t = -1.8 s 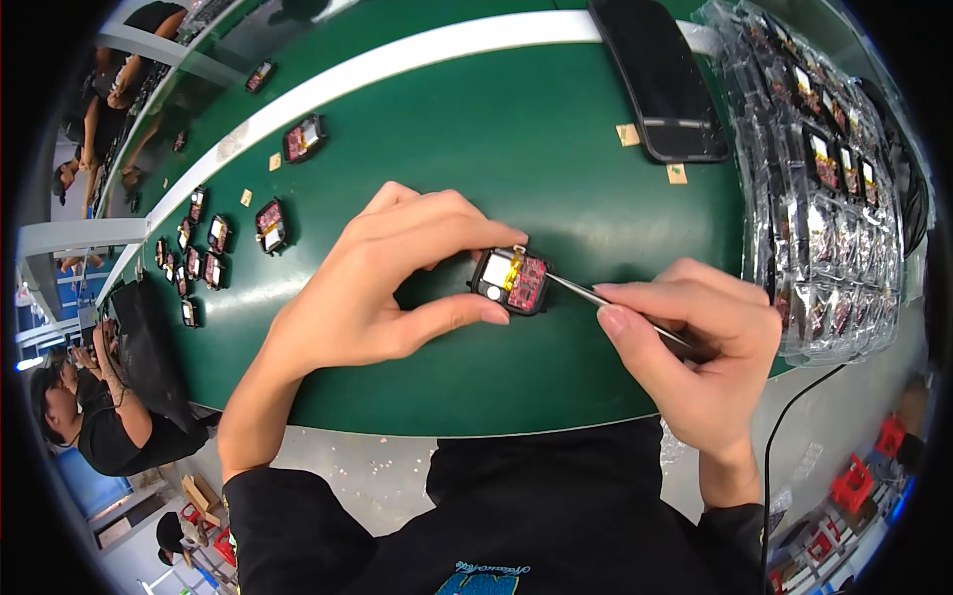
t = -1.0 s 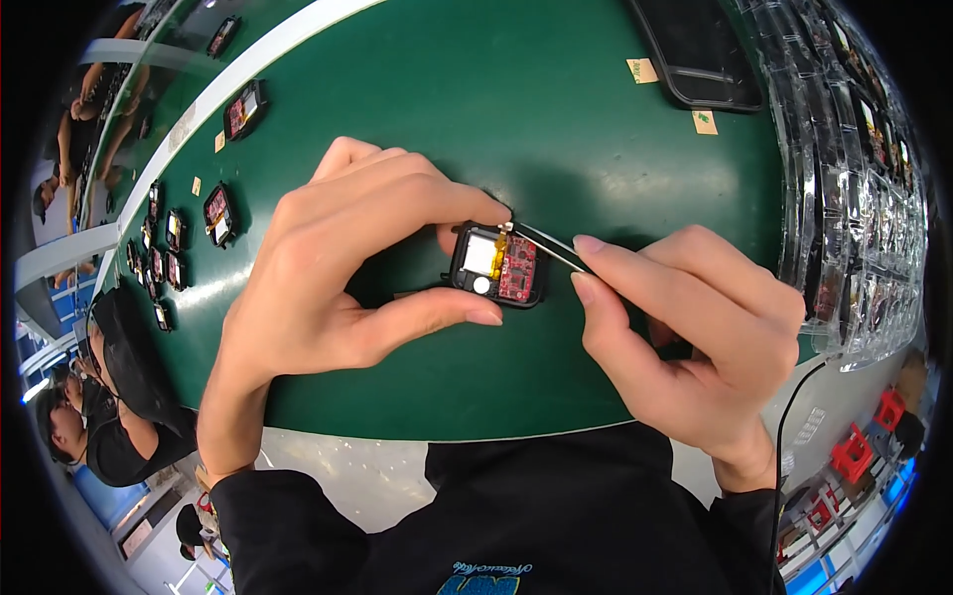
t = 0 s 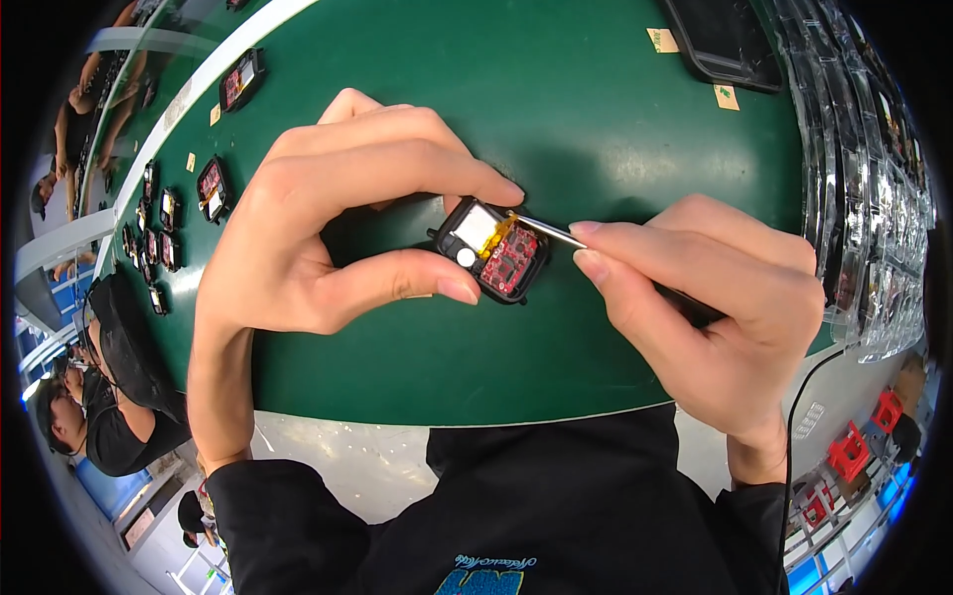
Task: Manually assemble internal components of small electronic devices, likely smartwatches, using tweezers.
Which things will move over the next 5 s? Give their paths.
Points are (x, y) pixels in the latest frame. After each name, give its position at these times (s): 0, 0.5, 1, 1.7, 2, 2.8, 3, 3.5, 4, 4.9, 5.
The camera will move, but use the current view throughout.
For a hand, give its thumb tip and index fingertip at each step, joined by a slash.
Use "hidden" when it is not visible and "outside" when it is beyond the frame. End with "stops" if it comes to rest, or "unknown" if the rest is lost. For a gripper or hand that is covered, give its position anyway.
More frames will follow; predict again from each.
metal tweezers: (599, 250) (591, 255) (599, 263) (636, 330) (644, 321) (676, 308) (662, 304) (657, 311) (661, 305) (621, 274) (621, 274)
open black smartwatch case: (493, 250) (492, 250) (492, 259) (488, 228) hidden hidden hidden hidden hidden hidden hidden
open black smartwatch case: (209, 12) (209, 12) (209, 12) (209, 12) (209, 12) (209, 12) (246, 10) (475, 60) (465, 143) (513, 265) (513, 264)
left hand: (467, 343)/(478, 190) (479, 340)/(480, 197) (475, 336)/(483, 210) (463, 279)/(486, 180) unknown
right hand: (610, 265)/(589, 232) (603, 263)/(583, 234) (611, 267)/(589, 244) (618, 334)/(620, 303) (629, 325)/(625, 293) (643, 302)/(649, 273) (643, 304)/(647, 271) (635, 305)/(640, 275) (639, 300)/(644, 269) (618, 278)/(609, 250) (620, 278)/(609, 248)

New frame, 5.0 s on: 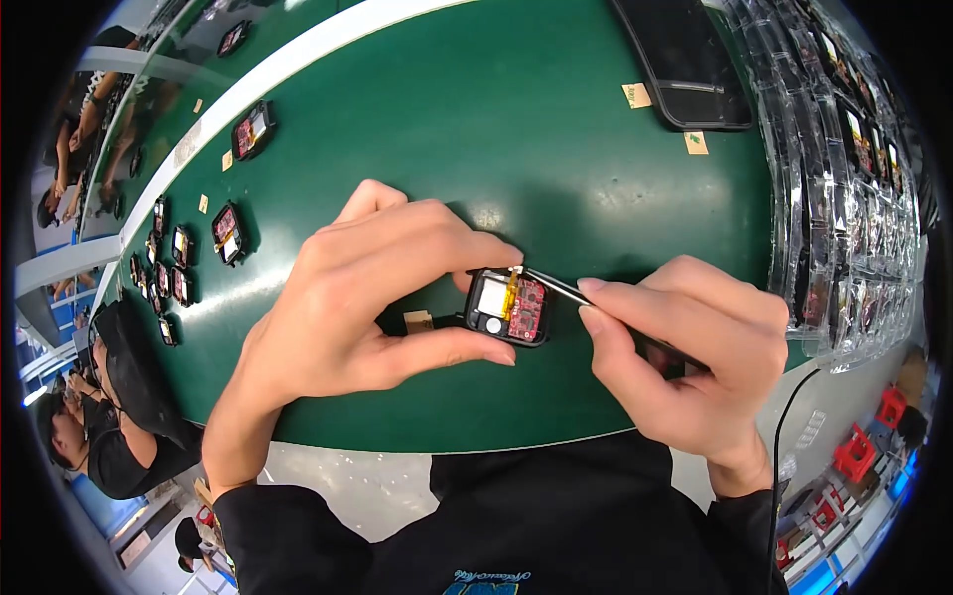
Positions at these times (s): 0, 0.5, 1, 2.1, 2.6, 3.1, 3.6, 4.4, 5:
metal tweezers: (603, 312) (581, 311) (583, 313) (595, 374) (612, 345) (633, 357) (624, 353) (645, 337) (605, 317)
open black smartwatch case: (508, 306) (500, 312) (495, 315) (496, 287) hidden hidden hidden hidden hidden
open black smartwatch case: (234, 37) (234, 37) (234, 37) (234, 37) (234, 37) (286, 3) outside (430, 235) (492, 305)
left hand: (495, 374)/(503, 261) (480, 383)/(494, 263) (471, 385)/(489, 263) (478, 327)/(493, 235) unknown
right hand: (603, 316)/(592, 291) (598, 311)/(582, 290) (598, 316)/(577, 293) (586, 380)/(587, 357) (594, 354)/(595, 323) (612, 361)/(618, 333) (606, 352)/(610, 326) (627, 329)/(633, 304) (611, 323)/(602, 303)

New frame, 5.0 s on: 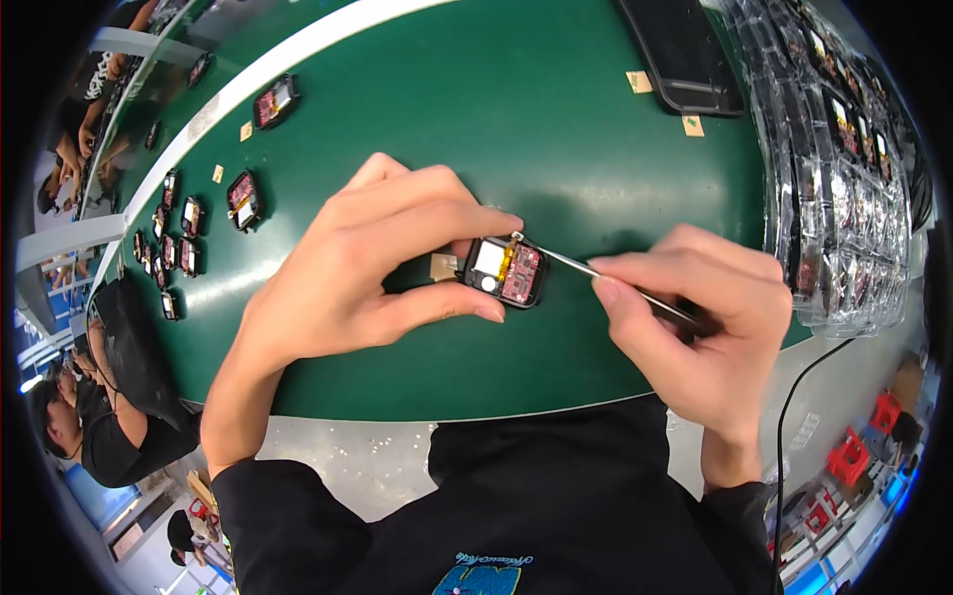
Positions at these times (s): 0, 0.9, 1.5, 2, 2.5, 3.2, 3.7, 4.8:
metal tweezers: (610, 281) (576, 269) (572, 266) (574, 274) (578, 282) (567, 284) (601, 339) (616, 326)
open black smartwatch case: (503, 271) (506, 260) (506, 261) (497, 272) (496, 280) (489, 280) (544, 168) (880, 119)
left hand: (482, 332)/(502, 226) (480, 337)/(492, 214) (483, 336)/(494, 216) (466, 359)/(483, 226) (473, 355)/(487, 234) (470, 346)/(482, 241) (517, 231)/(530, 115) outside
right hand: (616, 288)/(607, 267) (592, 276)/(582, 247) (594, 277)/(582, 241) (596, 277)/(581, 252) (592, 284)/(577, 264) (588, 287)/(575, 271) (585, 340)/(588, 312) (600, 329)/(600, 303)

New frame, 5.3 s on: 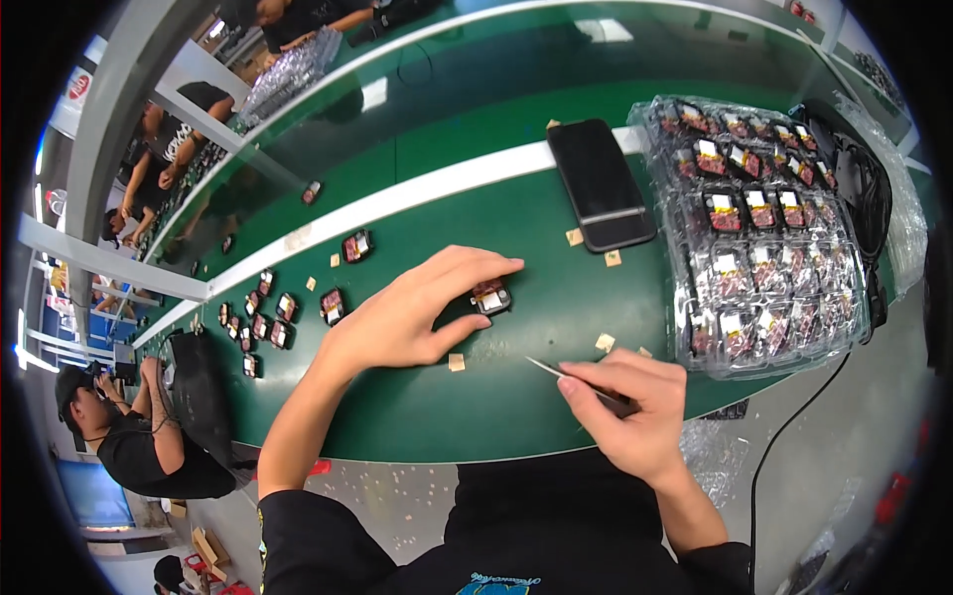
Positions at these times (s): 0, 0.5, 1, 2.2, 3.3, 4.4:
metal tweezers: (581, 384) (587, 382) (568, 364) (556, 361) (576, 365) (549, 367)
open black smartwatch case: (490, 296) (505, 317) (515, 360) (507, 363) (505, 360) (841, 215)
left hand: (481, 331)/(517, 265) (493, 349)/(507, 294) (502, 402)/(518, 332) (491, 409)/(504, 335) (491, 403)/(505, 336) (817, 211)/(824, 191)
right hand: (568, 382)/(567, 367) (576, 382)/(574, 363) (567, 367)/(559, 353) (569, 364)/(554, 348) (574, 366)/(566, 351) (546, 368)/(541, 357)

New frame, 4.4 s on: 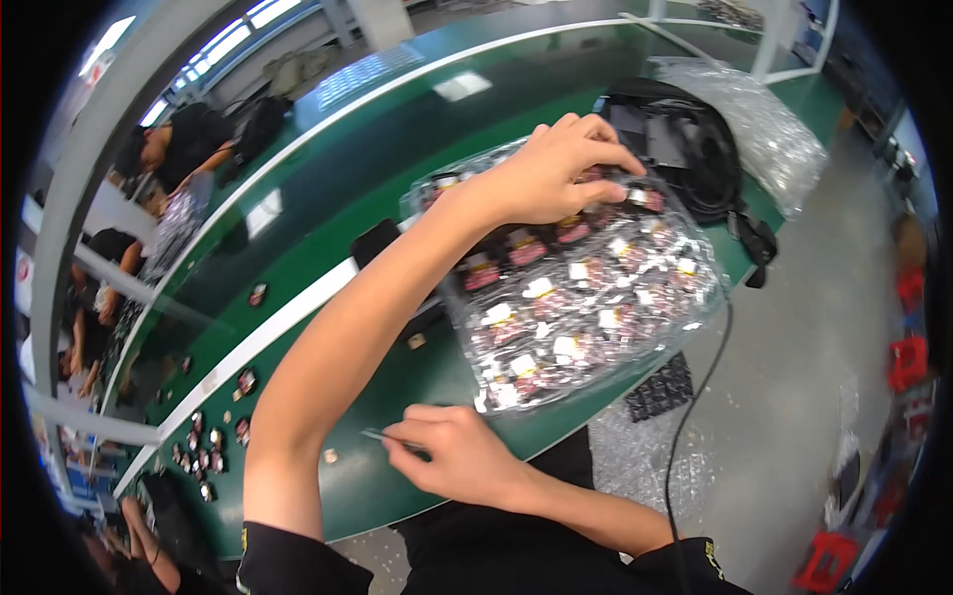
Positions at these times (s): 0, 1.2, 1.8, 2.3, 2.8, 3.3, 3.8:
metal tweezers: (399, 442) (418, 429) (419, 437) (412, 440) (402, 440) stops
open black smartwatch case: hidden (321, 401) (375, 443) (390, 452) (388, 452) (386, 458) (384, 460)
left hand: (625, 202)/(635, 175) (339, 430)/(330, 377) (372, 475)/(366, 424) (378, 484)/(371, 424) (379, 485)/(364, 427) (369, 493)/(365, 432) (368, 494)/(365, 435)
right hand: (395, 444)/(391, 436) (414, 430)/(406, 417) (420, 434)/(409, 426) (419, 439)/(401, 432) (419, 442)/(394, 430) (419, 443)/(398, 435) (419, 446)/(397, 438)

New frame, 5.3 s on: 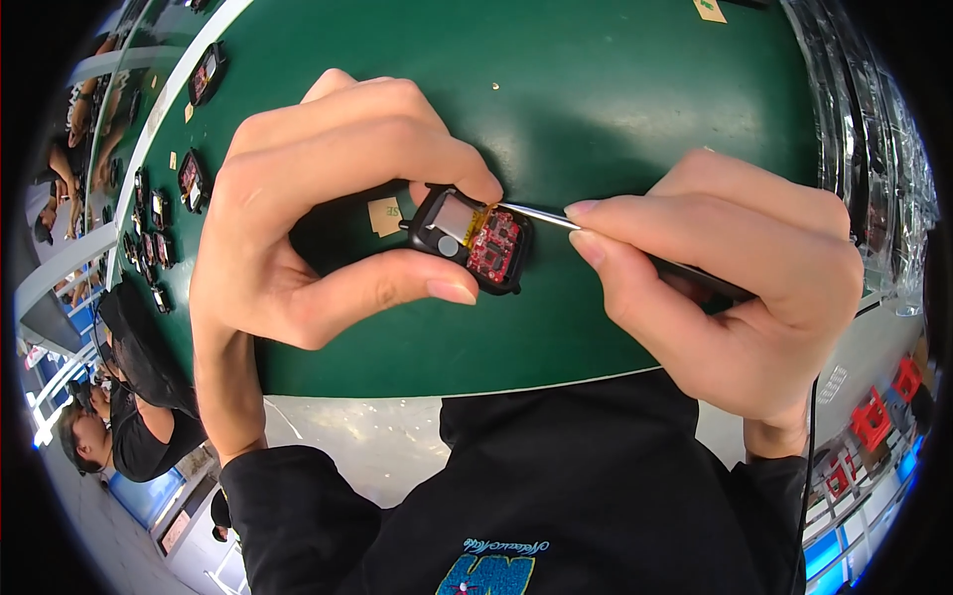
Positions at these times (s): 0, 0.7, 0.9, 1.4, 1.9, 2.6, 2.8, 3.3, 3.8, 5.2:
metal tweezers: (603, 235) (587, 227) (594, 231) (592, 237) (595, 251) (620, 299) (628, 265) (655, 277) (635, 272) (621, 206)
open black smartwatch case: (471, 238) (474, 234) (482, 238) (491, 245) (475, 250) outside hidden hidden hidden hidden
open black smartwatch case: hidden hidden hidden hidden hidden hidden hidden hidden outside (492, 205)
left hand: (471, 345)/(457, 184) (476, 336)/(456, 178) (474, 340)/(468, 180) (476, 341)/(473, 198) (464, 333)/(464, 199) (590, 70)/outside unknown
right hand: (623, 236)/(591, 212) (617, 231)/(591, 203) (621, 239)/(594, 212) (621, 242)/(594, 209) (621, 253)/(597, 228) (606, 308)/(609, 277) (613, 277)/(611, 246) (627, 284)/(635, 252) (614, 275)/(619, 242) (612, 207)/(599, 190)

